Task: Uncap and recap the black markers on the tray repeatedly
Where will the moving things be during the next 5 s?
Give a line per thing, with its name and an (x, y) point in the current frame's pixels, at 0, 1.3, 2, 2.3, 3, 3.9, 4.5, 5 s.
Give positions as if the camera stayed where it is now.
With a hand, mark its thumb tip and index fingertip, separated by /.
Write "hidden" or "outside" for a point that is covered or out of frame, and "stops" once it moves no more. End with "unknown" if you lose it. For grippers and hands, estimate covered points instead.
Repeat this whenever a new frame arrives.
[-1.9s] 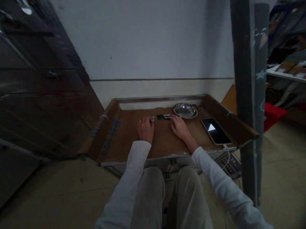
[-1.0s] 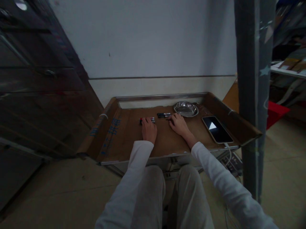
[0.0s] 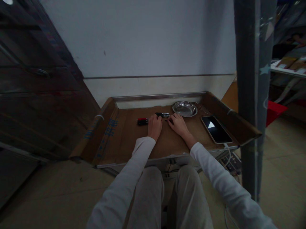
black marker: (163, 116) (165, 123) (161, 120) (152, 120) (146, 125) stops
left hand: (161, 121)/(161, 120) (168, 125)/(166, 123) (163, 121)/(163, 118) (154, 121)/(153, 119) (148, 126)/(149, 123) (163, 118)/(162, 116) stops
right hand: (169, 121)/(169, 120) (174, 118)/(171, 115) (170, 121)/(165, 112) (170, 121)/(167, 111) (169, 120)/(167, 116) stops

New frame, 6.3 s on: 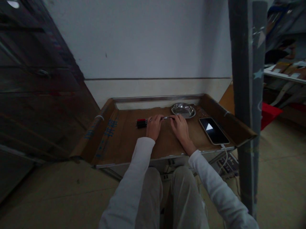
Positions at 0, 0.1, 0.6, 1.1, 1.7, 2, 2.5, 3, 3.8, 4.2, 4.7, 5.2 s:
black marker: (163, 118) (163, 118) (161, 122) (148, 128) (147, 130) (144, 128) (144, 128) (143, 129) (159, 120) (161, 115) (157, 116) (155, 113)
left hand: (163, 120)/(164, 118) (162, 120)/(163, 118) (163, 123)/(163, 120) (150, 129)/(150, 127) (152, 129)/(151, 126) (163, 133)/(166, 133) (164, 133)/(167, 133) (156, 130)/(157, 126) (161, 121)/(161, 121) (163, 117)/(161, 111) (160, 117)/(159, 114) (155, 114)/(156, 112)
right hand: (172, 120)/(170, 117) (172, 121)/(170, 118) (167, 128)/(164, 114) (169, 127)/(165, 120) (169, 127)/(165, 122) (170, 127)/(165, 122) (171, 127)/(166, 123) (172, 128)/(167, 124) (163, 123)/(159, 121) (165, 121)/(162, 116) (165, 122)/(163, 120) (166, 121)/(164, 121)

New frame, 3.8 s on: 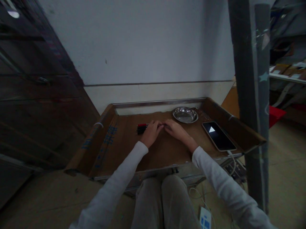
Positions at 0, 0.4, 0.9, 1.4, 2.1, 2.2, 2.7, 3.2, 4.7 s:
black marker: (161, 125) (163, 120) (159, 121) (157, 118) (161, 123) (161, 123) (161, 123) (164, 123) (164, 123)
black marker: (143, 132) (143, 132) (143, 132) (143, 132) (143, 132) (143, 132) (143, 132) (146, 132) (155, 120)
left hand: (163, 126)/(163, 126) (165, 122)/(163, 116) (162, 122)/(161, 118) (157, 119)/(157, 116) (161, 124)/(163, 122) (162, 125)/(162, 124) (160, 124)/(160, 124) (146, 134)/(146, 132) (158, 119)/(157, 118)

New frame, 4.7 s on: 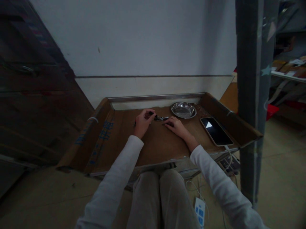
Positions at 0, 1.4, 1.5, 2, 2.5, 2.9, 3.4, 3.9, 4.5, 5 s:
black marker: (153, 115) (161, 122) stops
black marker: (141, 126) (141, 126) (141, 126) (141, 126) (141, 126) (144, 125) (147, 125) (158, 124) (159, 122) (157, 120)
left hand: (155, 115)/(154, 113) (161, 125)/(159, 124) (161, 124)/(160, 124) (159, 124)/(158, 122) (158, 122)/(158, 121) (144, 124)/(145, 122) (149, 126)/(147, 124) (161, 126)/(161, 124) (161, 125)/(160, 119) (159, 122)/(159, 118)

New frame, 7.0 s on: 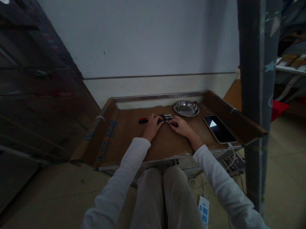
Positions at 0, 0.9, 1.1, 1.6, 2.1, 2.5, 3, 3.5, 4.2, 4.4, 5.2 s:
black marker: (145, 122) (145, 122) (145, 122) (146, 120) (146, 119) (147, 119) (162, 120) (160, 119) (159, 119) (158, 118) (153, 118)
left hand: (163, 122)/(163, 119) (161, 123)/(161, 122) (161, 123)/(161, 123) (154, 120)/(154, 119) (149, 121)/(147, 119) (149, 120)/(148, 118) (164, 123)/(163, 116) (163, 121)/(161, 116) (163, 120)/(162, 118) (161, 119)/(160, 117) (158, 117)/(155, 117)

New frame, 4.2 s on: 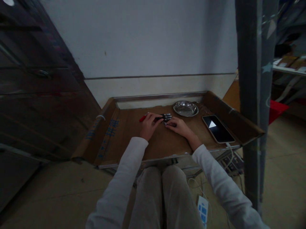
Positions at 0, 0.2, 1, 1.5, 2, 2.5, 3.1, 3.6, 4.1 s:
black marker: (158, 118) (157, 118) (153, 118) (162, 122) (163, 124) stops
left hand: (162, 120)/(161, 117) (161, 119)/(159, 116) (157, 117)/(155, 117) (165, 123)/(161, 122) (166, 126)/(164, 124) (162, 127)/(164, 126) (164, 127)/(163, 126) (160, 125)/(161, 124) (156, 119)/(155, 119)
right hand: (167, 127)/(166, 126) (167, 126)/(166, 125) (168, 123)/(167, 123) (170, 121)/(169, 121) (169, 126)/(169, 125) (169, 126)/(168, 123) (171, 124)/(169, 121) (172, 124)/(169, 121) (172, 122)/(170, 120)

